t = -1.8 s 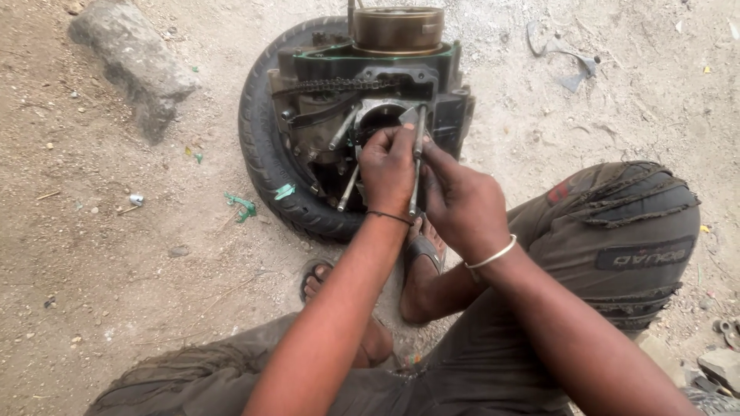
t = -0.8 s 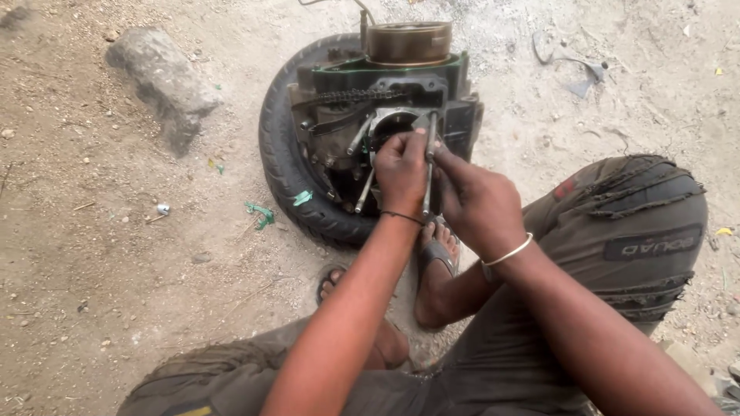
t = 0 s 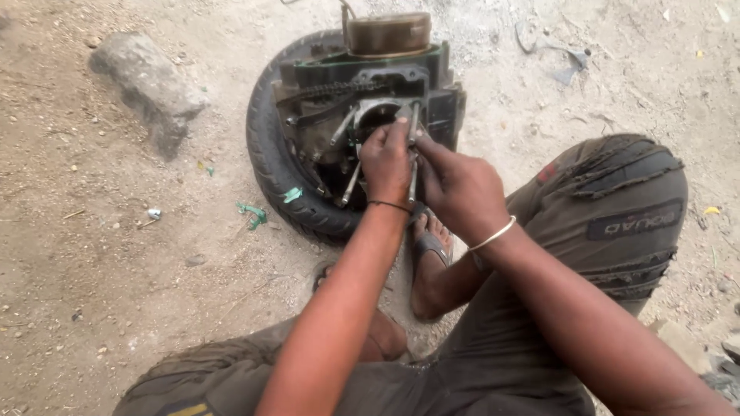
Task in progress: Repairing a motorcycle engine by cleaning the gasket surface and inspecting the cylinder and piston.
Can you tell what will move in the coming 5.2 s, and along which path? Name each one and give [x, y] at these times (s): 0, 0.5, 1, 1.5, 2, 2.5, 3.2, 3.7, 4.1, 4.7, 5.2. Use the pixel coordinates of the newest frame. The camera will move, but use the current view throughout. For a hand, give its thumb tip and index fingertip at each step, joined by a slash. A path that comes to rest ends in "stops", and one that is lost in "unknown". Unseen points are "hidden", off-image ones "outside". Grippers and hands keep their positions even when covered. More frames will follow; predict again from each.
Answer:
left hand: [402, 120]/[412, 135] [399, 123]/[409, 137] [397, 124]/[407, 141] [401, 125]/[411, 139] [402, 123]/[411, 138] [400, 122]/[411, 135] [401, 116]/[408, 131] [396, 121]/[406, 136] [399, 118]/[407, 131] [397, 113]/[409, 127] [386, 113]/[401, 125]
right hand: [422, 165]/[416, 137] [419, 166]/[413, 142] [423, 170]/[413, 144] [419, 171]/[411, 143] [418, 170]/[412, 141] [419, 169]/[412, 139] [418, 168]/[411, 136] [423, 170]/[414, 136] [421, 170]/[414, 135] [425, 158]/[412, 127] [417, 148]/[407, 139]

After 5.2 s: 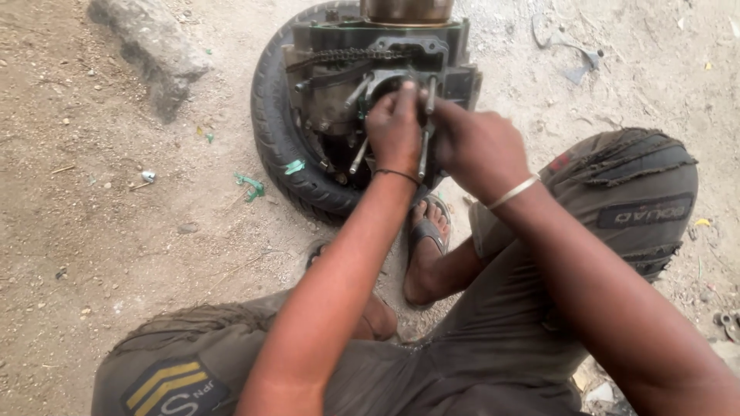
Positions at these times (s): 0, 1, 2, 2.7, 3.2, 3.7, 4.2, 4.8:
right hand: [437, 120]/[427, 111] [434, 121]/[421, 113] [427, 121]/[415, 106] [424, 118]/[414, 102] stops

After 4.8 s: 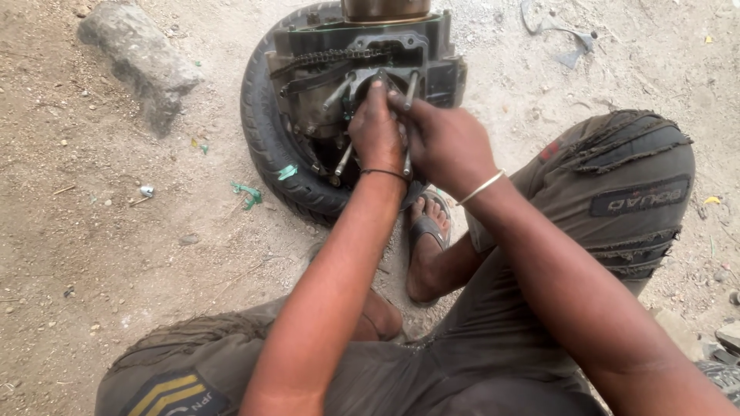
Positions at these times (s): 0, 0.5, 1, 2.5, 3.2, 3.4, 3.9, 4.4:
orange hacksaw blade scraper: hidden hidden hidden [479, 48] outside outside [389, 25] [418, 46]
left hand: [376, 82]/[395, 98] [377, 82]/[396, 96] [373, 81]/[398, 91] [409, 72]/[406, 118] [397, 103]/[402, 97] stops
right hand: [406, 119]/[393, 97] [408, 117]/[394, 98] [407, 116]/[392, 99] [506, 29]/[489, 26] [417, 29]/[410, 21] [409, 36]/[404, 27] [397, 54]/[393, 37] [393, 59]/[389, 43]

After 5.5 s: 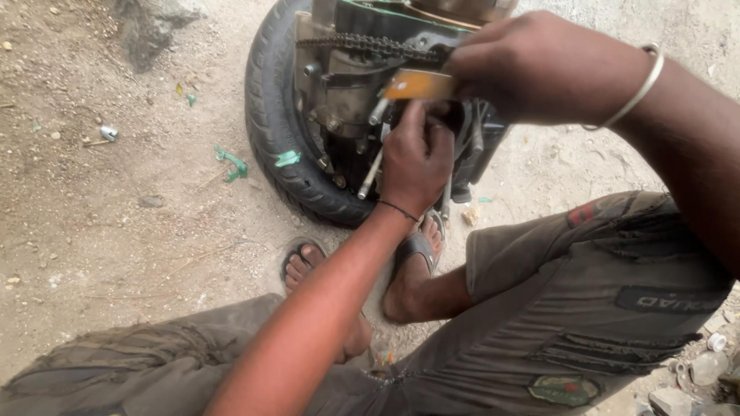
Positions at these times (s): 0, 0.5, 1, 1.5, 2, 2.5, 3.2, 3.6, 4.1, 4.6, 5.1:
orange hacksaw blade scraper: [425, 86] [398, 53] [416, 53] [434, 34] [424, 46] [453, 38] [532, 25] [557, 0] outside [502, 113] [499, 123]
right hand: [462, 95]/[459, 90] [441, 83]/[441, 71] [452, 85]/[457, 75] [462, 83]/[464, 72] [462, 80]/[470, 72] [477, 83]/[472, 72] [497, 82]/[499, 65] [496, 67]/[497, 57] [503, 53]/[506, 49] [490, 80]/[478, 71] [494, 86]/[489, 85]

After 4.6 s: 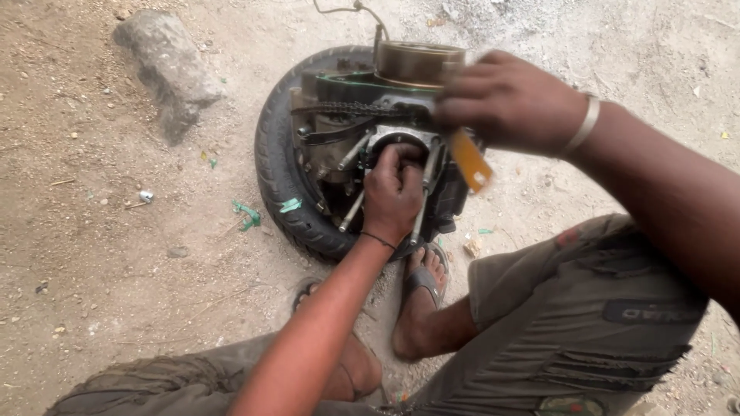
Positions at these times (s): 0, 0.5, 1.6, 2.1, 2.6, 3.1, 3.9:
orange hacksaw blade scraper: [465, 153] [466, 161] [476, 94] [445, 201] [442, 249] [442, 255] [468, 252]
right hand: [450, 126]/[437, 121] [458, 131]/[451, 131] [459, 139]/[459, 133] [442, 178]/[446, 166] [446, 213]/[450, 205] [450, 218]/[451, 211] [472, 225]/[473, 221]

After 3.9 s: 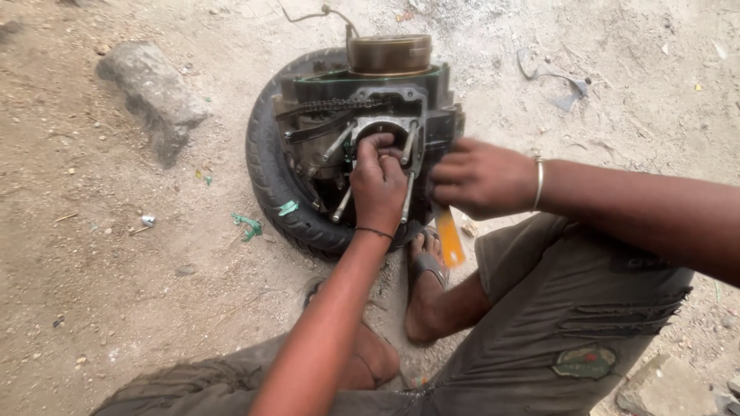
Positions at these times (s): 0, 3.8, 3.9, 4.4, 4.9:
orange hacksaw blade scraper: [445, 225] [410, 102] [419, 98] [416, 118] [435, 132]
right hand: [445, 200]/[445, 196] [373, 99]/[359, 96] [370, 119]/[365, 107] [391, 139]/[384, 133] [445, 127]/[450, 128]

